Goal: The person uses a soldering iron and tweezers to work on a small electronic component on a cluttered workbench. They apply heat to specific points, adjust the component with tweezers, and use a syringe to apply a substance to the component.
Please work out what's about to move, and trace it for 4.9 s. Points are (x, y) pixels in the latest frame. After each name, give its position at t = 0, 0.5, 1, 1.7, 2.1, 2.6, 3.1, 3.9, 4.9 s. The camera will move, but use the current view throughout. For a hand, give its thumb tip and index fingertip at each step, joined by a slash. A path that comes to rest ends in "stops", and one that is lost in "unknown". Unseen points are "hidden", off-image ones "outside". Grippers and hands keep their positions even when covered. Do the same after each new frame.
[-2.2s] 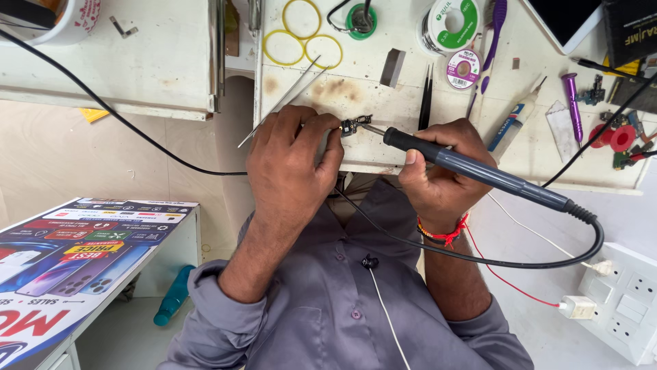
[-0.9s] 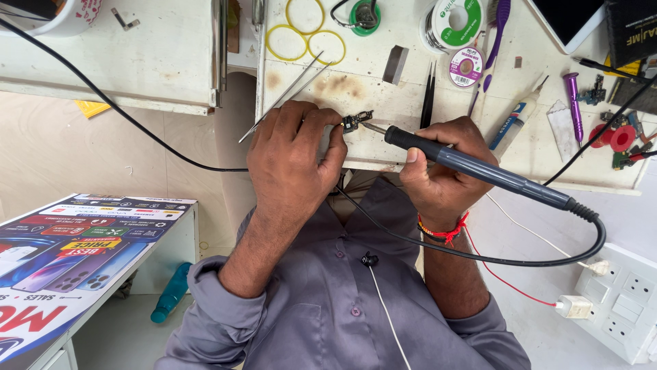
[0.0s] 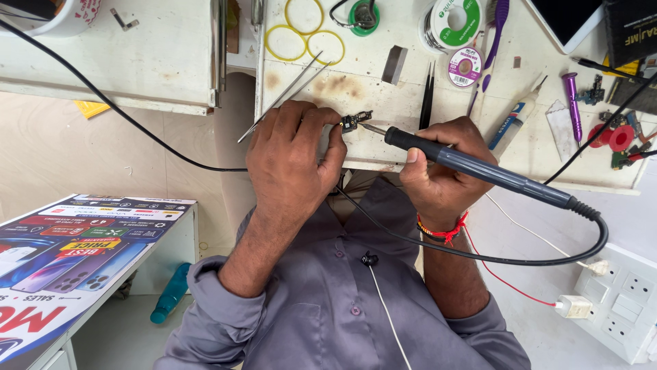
grey and black soldering iron: (479, 170) (479, 170) (477, 169) (492, 174) (504, 182) (509, 185) (510, 181) (508, 180) (504, 181)
left hand: (333, 130)/(330, 118) (335, 127)/(331, 117) (334, 128)/(331, 116) (333, 126)/(329, 118) (335, 129)/(329, 119) (350, 135)/(343, 113) (328, 89)/(332, 77) (340, 67)/(337, 65) (339, 67)/(325, 71)
right hand: (407, 144)/(423, 139) (406, 145)/(423, 139) (404, 144)/(422, 139) (433, 150)/(444, 139) (472, 162)/(487, 142) (479, 164)/(490, 144) (488, 162)/(506, 140) (484, 161)/(502, 139) (480, 156)/(494, 135)

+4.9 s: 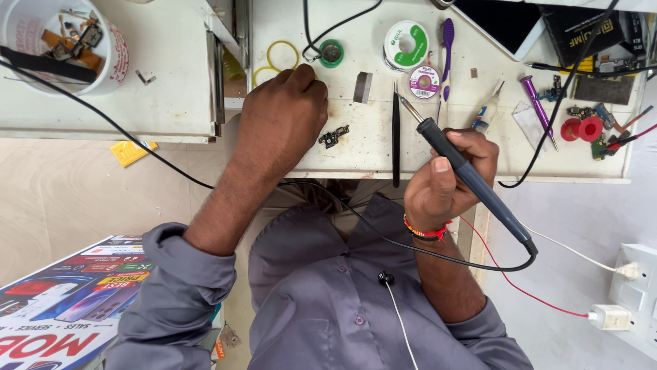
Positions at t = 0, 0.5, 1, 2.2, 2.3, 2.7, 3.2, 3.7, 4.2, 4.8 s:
left hand: (318, 98)/(307, 104) (313, 115)/(309, 117) (317, 190)/(326, 198) (329, 165)/(335, 170) (322, 153)/(327, 159) (301, 155)/(306, 149) (264, 158)/(329, 138) (262, 163)/(364, 138) (271, 142)/(313, 157) (253, 163)/(319, 170)

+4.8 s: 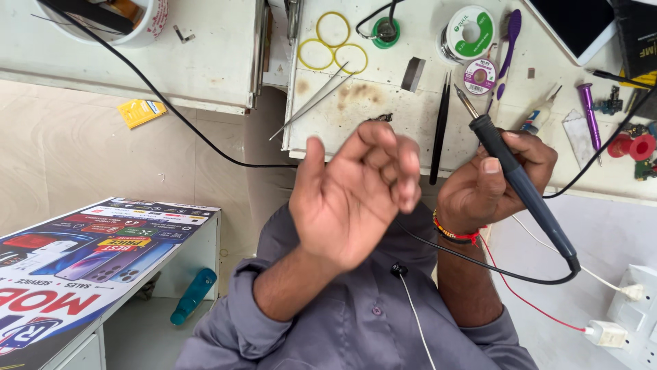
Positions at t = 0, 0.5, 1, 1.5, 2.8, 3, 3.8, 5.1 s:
grey and black soldering iron: (518, 179) (520, 178) (521, 179) (525, 179) (517, 184) (516, 183) (510, 181) (265, 228)
left hand: (304, 139)/(381, 155) (320, 126)/(347, 146) (300, 128)/(338, 141) (316, 109)/(346, 122) (321, 144)/(316, 145) (329, 146)/(329, 130) (328, 139)/(331, 117) (294, 257)/(288, 253)
right hand: (495, 161)/(515, 141) (493, 159)/(512, 140) (495, 157)/(514, 141) (501, 159)/(517, 140) (494, 167)/(512, 146) (491, 168)/(511, 147) (485, 162)/(504, 145) (260, 240)/(220, 206)

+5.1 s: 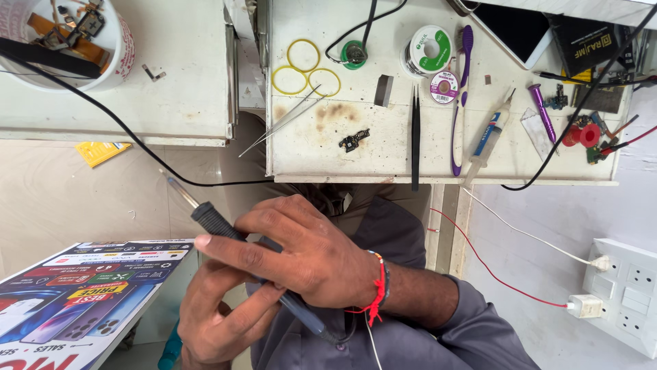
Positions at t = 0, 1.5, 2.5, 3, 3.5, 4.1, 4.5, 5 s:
grey and black soldering iron: (254, 259) (272, 249) (196, 252) (189, 250) (188, 256) (189, 259) (189, 259) (200, 256)
black tweezers: (416, 137) (453, 170) (378, 120) (367, 125) (361, 122) (365, 124) (367, 116) (456, 156)
left hand: (285, 283)/(280, 281) (310, 268)/(278, 265) (221, 281)/(198, 271) (214, 280)/(192, 276) (212, 280)/(190, 277) (213, 281)/(190, 277) (212, 276)/(191, 276) (223, 272)/(199, 270)
right hand: (250, 273)/(206, 245) (441, 165)/(447, 157) (358, 131)/(353, 120) (355, 129)/(355, 127) (354, 128)/(348, 121) (360, 126)/(347, 120) (360, 120)/(343, 114) (414, 176)/(416, 134)

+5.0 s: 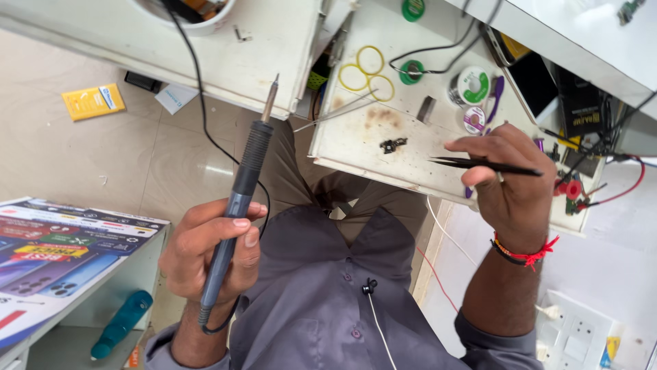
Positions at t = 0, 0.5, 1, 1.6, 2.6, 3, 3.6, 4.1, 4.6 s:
grey and black soldering iron: (239, 205) (289, 201) (310, 220) (340, 194) (304, 185) (300, 183) (295, 181) (291, 180) (290, 180)
black tweezers: (486, 165) (465, 173) (484, 195) (471, 198) (437, 119) stops
left hand: (258, 225)/(236, 217) (299, 216)/(284, 215) (325, 224)/(314, 207) (323, 222)/(336, 198) (280, 232)/(297, 200) (277, 231)/(294, 199) (274, 230)/(290, 198) stops
right hand: (450, 174)/(451, 143) (442, 171)/(448, 160) (465, 185)/(466, 178) (456, 188)/(462, 181) (416, 115)/(426, 114) stops

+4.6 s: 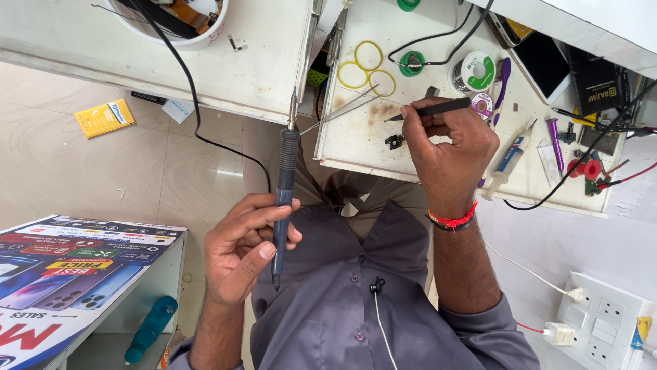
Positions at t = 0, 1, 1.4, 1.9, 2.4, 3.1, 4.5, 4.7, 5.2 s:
black tweezers: (428, 110) (436, 112) (436, 112) (436, 112) (434, 109) (398, 146) (417, 161) (436, 142) (414, 124)
right hand: (408, 107)/(418, 107) (417, 107)/(421, 106) (418, 108)/(423, 107) (417, 107)/(423, 106) (412, 106)/(419, 103) (385, 125)/(395, 120) (397, 158)/(411, 144) (417, 144)/(423, 127) (398, 125)/(403, 118)

